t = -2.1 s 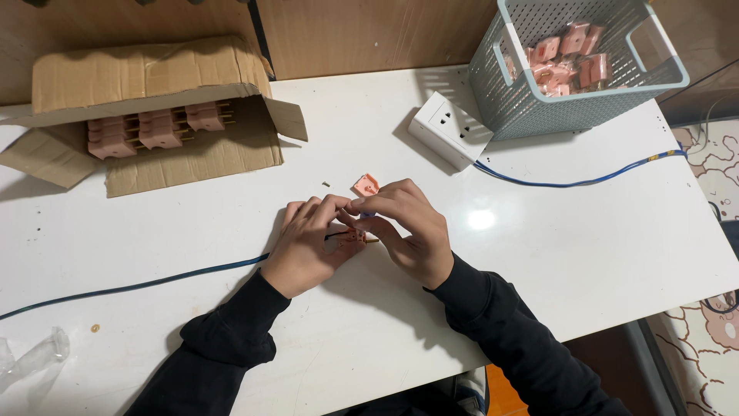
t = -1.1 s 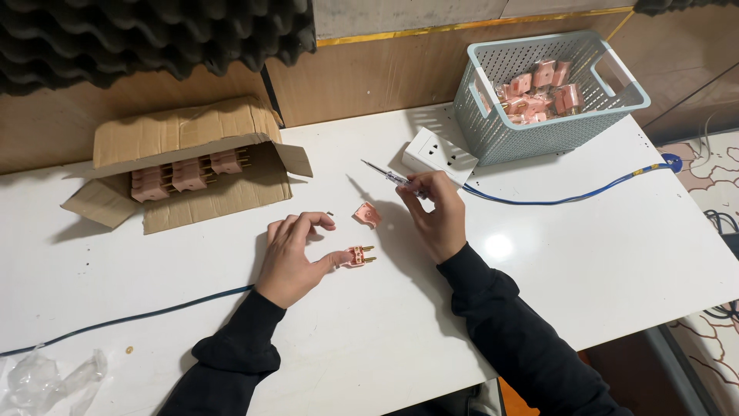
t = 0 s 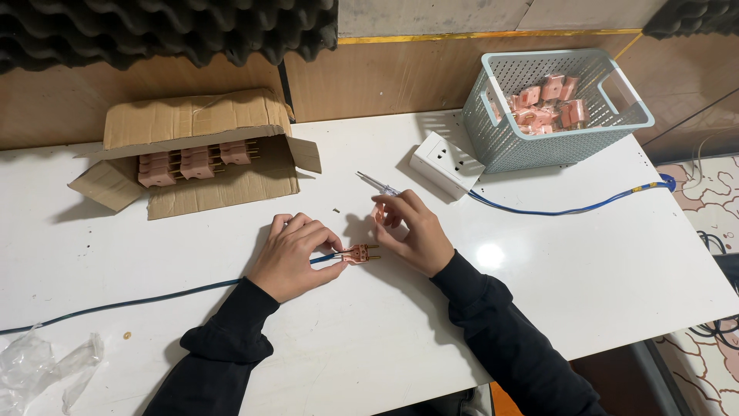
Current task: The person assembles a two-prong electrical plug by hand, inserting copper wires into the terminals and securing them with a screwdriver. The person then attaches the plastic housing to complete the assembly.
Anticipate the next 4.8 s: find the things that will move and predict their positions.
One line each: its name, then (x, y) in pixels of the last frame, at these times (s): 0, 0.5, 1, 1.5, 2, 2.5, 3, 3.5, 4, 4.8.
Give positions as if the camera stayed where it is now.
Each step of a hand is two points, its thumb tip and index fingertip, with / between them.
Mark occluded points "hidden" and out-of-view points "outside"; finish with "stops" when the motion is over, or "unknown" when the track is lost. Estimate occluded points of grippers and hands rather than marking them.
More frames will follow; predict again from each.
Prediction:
pink two-prong plug body: (357, 254) (355, 252) (354, 253) (355, 255) (355, 251) (353, 250) (325, 231) (309, 221) (320, 230) (323, 234)
pink plug cover: (380, 214) (358, 245) (355, 249) (356, 251) (355, 245) (354, 246) (325, 227) (307, 218) (319, 227) (322, 231)
dark blue cable: (156, 298) (151, 298) (152, 297) (153, 295) (152, 299) (152, 301) (138, 310) (121, 298) (121, 297) (125, 301)
left hand: (344, 264)/(338, 253) (344, 263)/(338, 245) (343, 261)/(337, 246) (346, 260)/(339, 251) (344, 245)/(339, 247) (342, 244)/(340, 245) (317, 231)/(315, 229) (298, 222)/(298, 226) (302, 226)/(313, 236) (317, 232)/(320, 242)
right hand: (373, 227)/(374, 199) (364, 258)/(361, 240) (362, 262)/(357, 242) (368, 262)/(353, 243) (366, 254)/(355, 237) (365, 253)/(357, 238) (355, 245)/(349, 219) (338, 212)/(339, 206) (355, 210)/(351, 205) (339, 232)/(335, 225)

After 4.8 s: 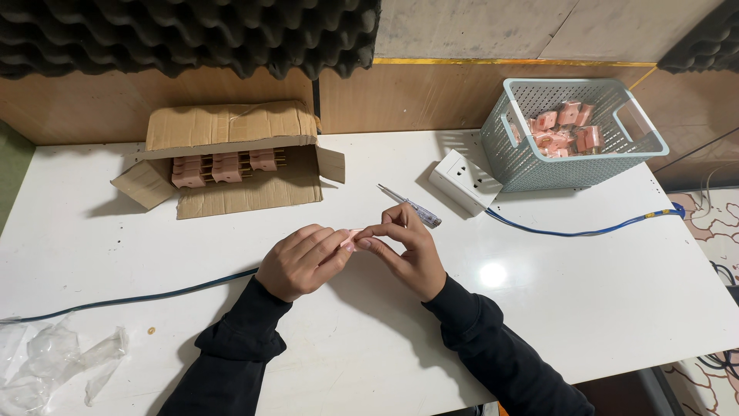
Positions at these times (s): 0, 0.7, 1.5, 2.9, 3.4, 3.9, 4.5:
clear-handled tester screwdriver: (411, 206) (411, 206) (411, 206) (415, 206) (413, 224) (411, 233) (407, 234)
pink two-prong plug body: (350, 242) (353, 242) (357, 246) (343, 212) stops
pink plug cover: (349, 239) (352, 240) (357, 243) (343, 213) stops
left hand: (345, 240)/(347, 249) (349, 241)/(352, 249) (351, 246)/(347, 239) (343, 223)/(345, 215) (336, 219)/(340, 214) (337, 219)/(340, 216) (341, 221)/(343, 218)
right hand: (364, 240)/(360, 234) (364, 239)/(363, 235) (362, 257)/(360, 240) (401, 216)/(403, 196) (404, 231)/(405, 222) (397, 240)/(393, 233) (393, 243)/(390, 235)

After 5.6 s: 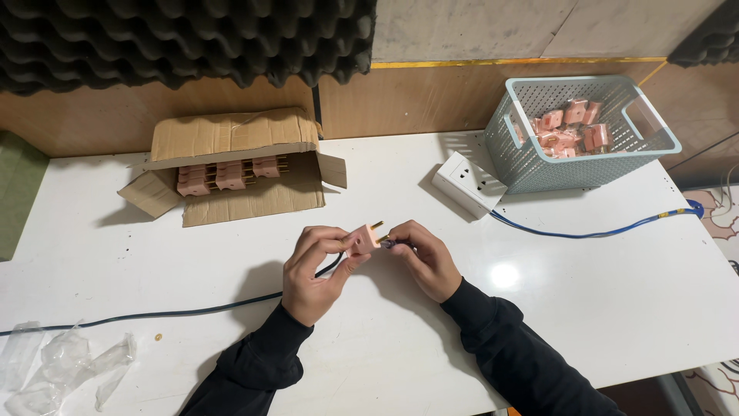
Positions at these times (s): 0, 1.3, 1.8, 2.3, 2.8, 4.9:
clear-handled tester screwdriver: (390, 243) (400, 247) (403, 245) (401, 249) (396, 236) (400, 222)
pink two-prong plug body: (364, 239) (372, 257) (368, 255) (364, 250) (362, 244) (366, 258)
pink plug cover: (361, 239) (370, 258) (366, 257) (362, 252) (361, 245) (365, 257)
dark blue cable: (176, 313) (170, 324) (169, 324) (170, 326) (174, 325) (179, 329)
left hand: (364, 254)/(353, 241) (370, 265)/(367, 245) (369, 264)/(365, 244) (365, 263)/(361, 241) (363, 254)/(356, 236) (326, 244)/(319, 222)
right hand: (392, 244)/(385, 242) (394, 251)/(388, 247) (394, 252)/(397, 239) (393, 257)/(393, 247) (400, 234)/(397, 233) unknown

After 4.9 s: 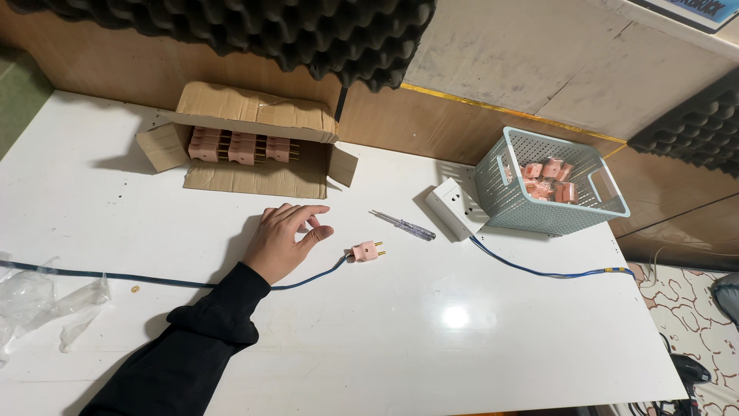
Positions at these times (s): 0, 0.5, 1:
left hand: (333, 231)/(326, 212) (333, 231)/(327, 213) (325, 218)/(319, 196)

